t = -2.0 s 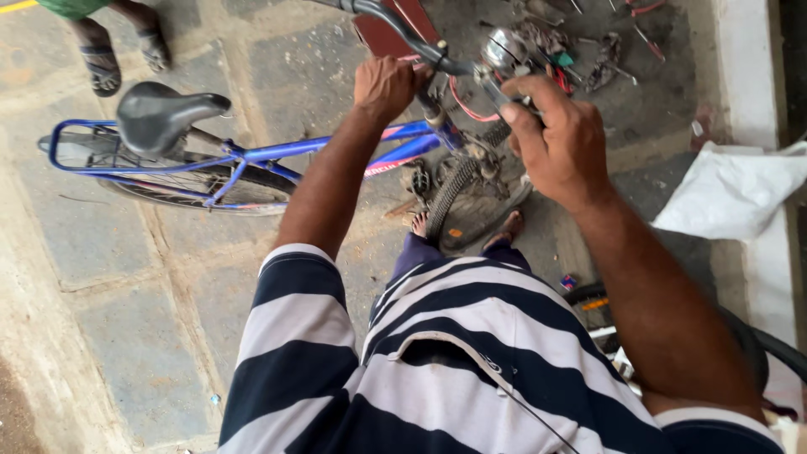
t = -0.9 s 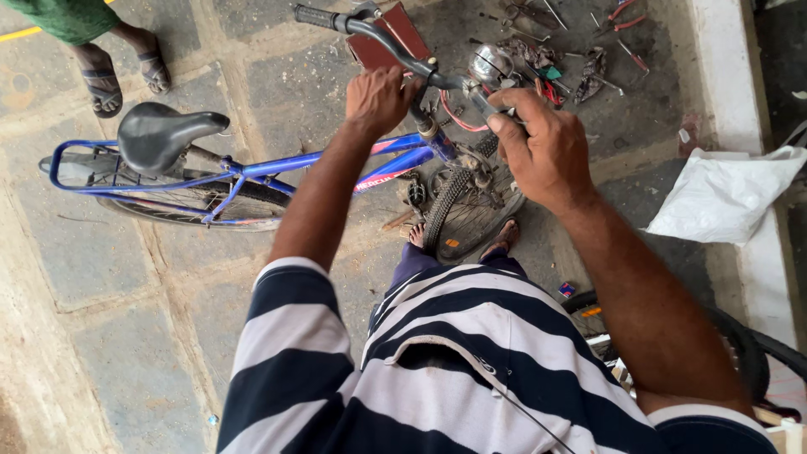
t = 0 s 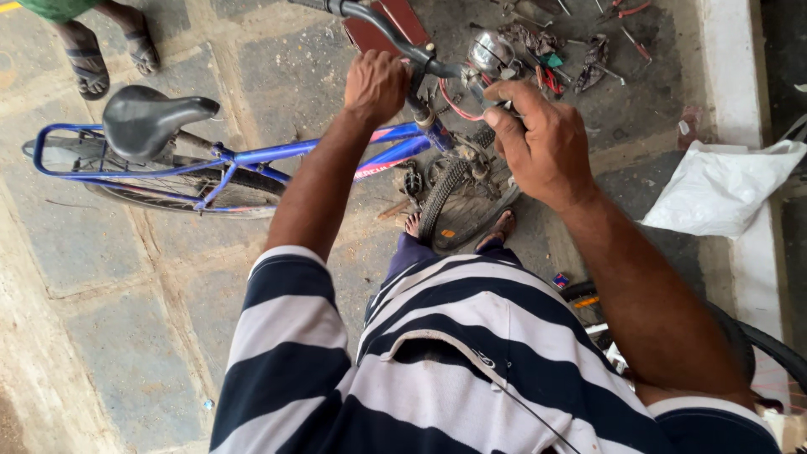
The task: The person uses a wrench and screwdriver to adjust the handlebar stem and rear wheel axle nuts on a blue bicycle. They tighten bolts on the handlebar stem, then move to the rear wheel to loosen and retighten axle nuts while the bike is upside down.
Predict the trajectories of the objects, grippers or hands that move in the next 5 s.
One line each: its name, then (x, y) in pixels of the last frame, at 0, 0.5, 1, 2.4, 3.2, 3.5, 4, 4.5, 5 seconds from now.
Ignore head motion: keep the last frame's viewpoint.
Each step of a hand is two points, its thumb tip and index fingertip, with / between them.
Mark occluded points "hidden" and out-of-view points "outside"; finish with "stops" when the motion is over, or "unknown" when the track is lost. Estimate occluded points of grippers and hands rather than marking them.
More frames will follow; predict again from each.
black handlebar with bell and pink cables: (431, 64) (432, 70) (437, 65) (435, 60) (422, 60) (401, 60) (408, 61) (412, 64) (430, 82)
blue bicycle: (296, 158) (293, 158) (297, 157) (276, 158) (258, 163) (246, 171) (251, 174) (256, 179) (267, 177)
silver open-end wrench: (502, 103) (520, 99) (540, 94) (447, 202) (429, 189) hidden hidden hidden (473, 212)
left hand: (407, 70)/(390, 80) (408, 66)/(391, 77) (410, 71)/(392, 78) (413, 66)/(388, 87) (355, 51)/(354, 76) (359, 196)/(354, 199) (358, 265)/(353, 267) (363, 246)/(356, 246) (379, 142)/(370, 128)
right hand: (489, 108)/(489, 97) (487, 114)/(486, 101) (499, 83)/(507, 66) (456, 210)/(467, 213) (435, 196)/(439, 188) (384, 29)/(393, 31) outside outside (492, 229)/(495, 227)

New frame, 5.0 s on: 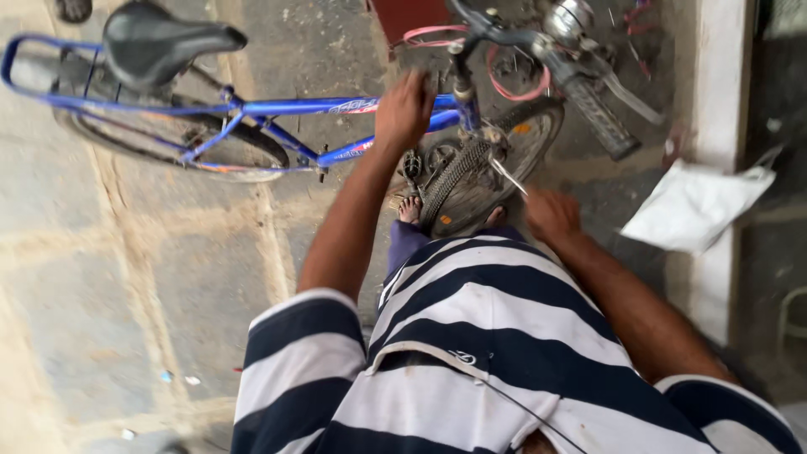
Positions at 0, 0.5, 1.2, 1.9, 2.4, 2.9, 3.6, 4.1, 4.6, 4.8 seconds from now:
black handlebar with bell and pink cables: (498, 35) (505, 30) (520, 61) (531, 43) (551, 83) (551, 83) (551, 83) (551, 83) (551, 83) (526, 24)
blue bicycle: (309, 113) (328, 106) (351, 100) (357, 93) (476, 92) (476, 92) (476, 92) (476, 92) (476, 92) (465, 82)
silver open-end wrench: (509, 178) (558, 211) (614, 250) (617, 188) (581, 175) (513, 157) (631, 141) (605, 169) (541, 127) (495, 95)
left hand: (433, 92)/(424, 77) (480, 31)/(454, 33) (465, 163)/(463, 135) (449, 116)/(437, 95) (571, 148)/(580, 146) (523, 154)/(526, 145) (642, 146)/(630, 150) (612, 160)/(602, 168) (548, 116)/(531, 130) (501, 85)/(485, 104)
right hand: (527, 196)/(529, 195) (575, 331)/(580, 335) (611, 257)/(614, 263) (617, 200)/(607, 203) (601, 178)/(580, 166) (635, 223)/(639, 218) (706, 47)/(703, 38) (659, 63)/(640, 51) (568, 13)/outside (503, 11)/(452, 5)

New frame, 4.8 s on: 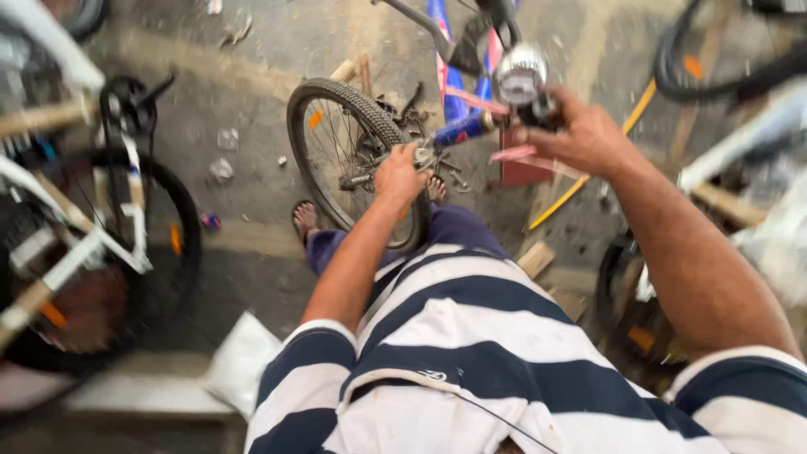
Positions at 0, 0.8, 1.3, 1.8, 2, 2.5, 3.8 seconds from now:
black handlebar with bell and pink cables: (530, 101) (545, 125) (566, 108) (788, 24) (763, 98) (575, 274) (463, 232)
blue bicycle: (454, 107) (461, 77) (462, 71) (458, 81) (458, 83) (404, 158) (404, 158)
silver open-end wrench: (421, 156) hidden hidden hidden hidden (299, 230) (274, 315)
left hand: (430, 166)/(416, 143) (415, 138)/(415, 133) (420, 142)/(420, 131) (422, 143)/(416, 129) (424, 156)/(410, 132) (316, 231)/(298, 228) (285, 312)/(274, 326)
right hand: (523, 137)/(546, 90) (551, 140)/(529, 123) (570, 130)/(546, 117) (753, 18)/(771, 29) (728, 122)/(739, 124) (555, 289)/(560, 282) (487, 300)/(490, 296)

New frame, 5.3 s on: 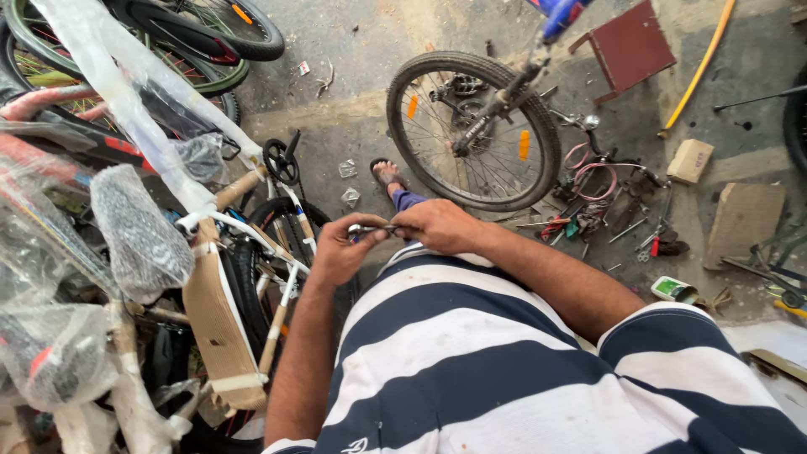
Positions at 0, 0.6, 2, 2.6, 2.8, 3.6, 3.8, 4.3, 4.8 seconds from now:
silver open-end wrench: (368, 230) (391, 35) (374, 119) hidden hidden (586, 322) (579, 327) (536, 275) (548, 268)
left hand: (382, 234)/(383, 224) (255, 163)/(259, 161) (385, 136)/(372, 128) (486, 242)/(483, 224) (528, 280)/(524, 263) (597, 328)/(587, 335) (596, 329)/(585, 334) (547, 276)/(545, 283) (561, 269)/(552, 271)
right hand: (400, 237)/(396, 229) (389, 52)/(384, 52) (387, 330)/(390, 337) (486, 380)/(487, 378) (490, 417)/(488, 417) (675, 376)/(677, 373) (645, 312)/(647, 304) (601, 228)/(607, 223) (566, 307)/(557, 301)

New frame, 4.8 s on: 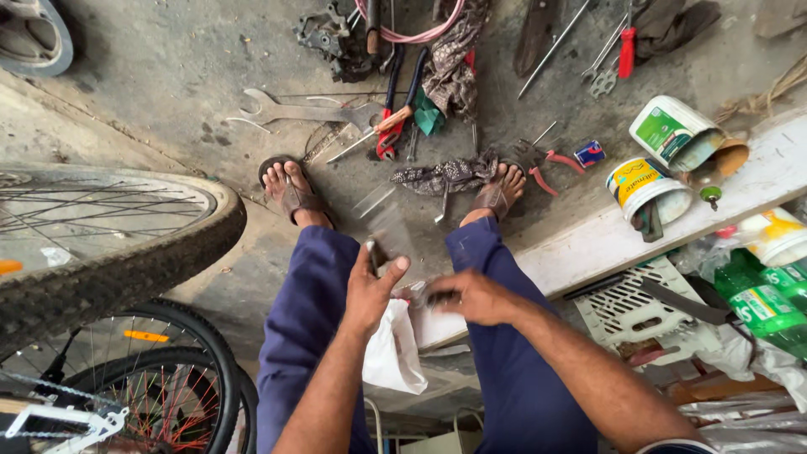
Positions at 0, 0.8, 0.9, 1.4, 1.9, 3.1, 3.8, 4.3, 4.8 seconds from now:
silver open-end wrench: (375, 256) (378, 260) (375, 259) (393, 243) hidden (357, 420) outside outside outside
silver offset ring spanner: (401, 246) (376, 276) (372, 274) (370, 248) (395, 262) (336, 421) (152, 451) outside outside
long red-handled screwdriver: (473, 88) (453, 76) (454, 84) (468, 124) (482, 167) (572, 446) outside (701, 428) (722, 452)
brownish checked rag: (451, 69) (445, 62) (445, 66) (522, 130) (452, 225) (437, 147) stops
left hand: (396, 255)/(392, 244) (392, 255)/(405, 265) (388, 254)/(402, 263) (407, 251)/(414, 237) (418, 253)/(428, 223) (372, 451)/(413, 397) outside/(180, 431) outside outside
right hand: (434, 308)/(422, 290) (437, 70)/(463, 40) (438, 74)/(479, 42) (514, 204)/(510, 183) (485, 232)/(487, 214) (542, 451)/(548, 438) outside (689, 445)/(699, 418) outside/(719, 406)

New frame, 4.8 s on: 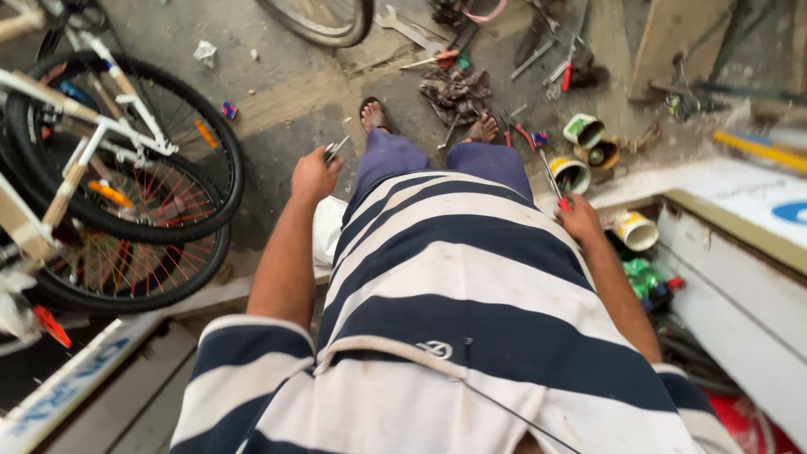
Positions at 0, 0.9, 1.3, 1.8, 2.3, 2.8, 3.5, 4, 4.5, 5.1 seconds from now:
silver open-end wrench: (332, 151) (227, 99) (260, 117) (251, 170) (384, 160) (398, 168) (405, 174) (410, 173) (416, 169) hidden
silver offset ring spanner: (338, 148) (228, 106) (271, 113) (261, 165) (386, 163) (404, 164) (411, 171) (416, 170) (421, 164) (398, 125)
long red-handled screwdriver: (554, 183) (448, 252) (452, 232) (478, 193) (446, 159) (465, 125) (505, 130) (511, 120) (479, 117) (470, 167)
left hand: (344, 156)/(332, 158) (242, 112)/(230, 109) (279, 123)/(265, 117) (269, 175)/(256, 173) (392, 168)/(388, 171) (416, 164)/(411, 171) (421, 173)/(418, 180) (427, 171)/(423, 179) (431, 166)/(425, 175) (393, 120)/(405, 134)
right hand: (546, 204)/(560, 184) (441, 265)/(453, 256) (441, 250)/(459, 237) (469, 210)/(479, 201) (443, 170)/(445, 161) (462, 134)/(468, 126) (496, 141)/(508, 130) (503, 137)/(515, 125) (480, 139)/(488, 122) (464, 176)/(474, 159)

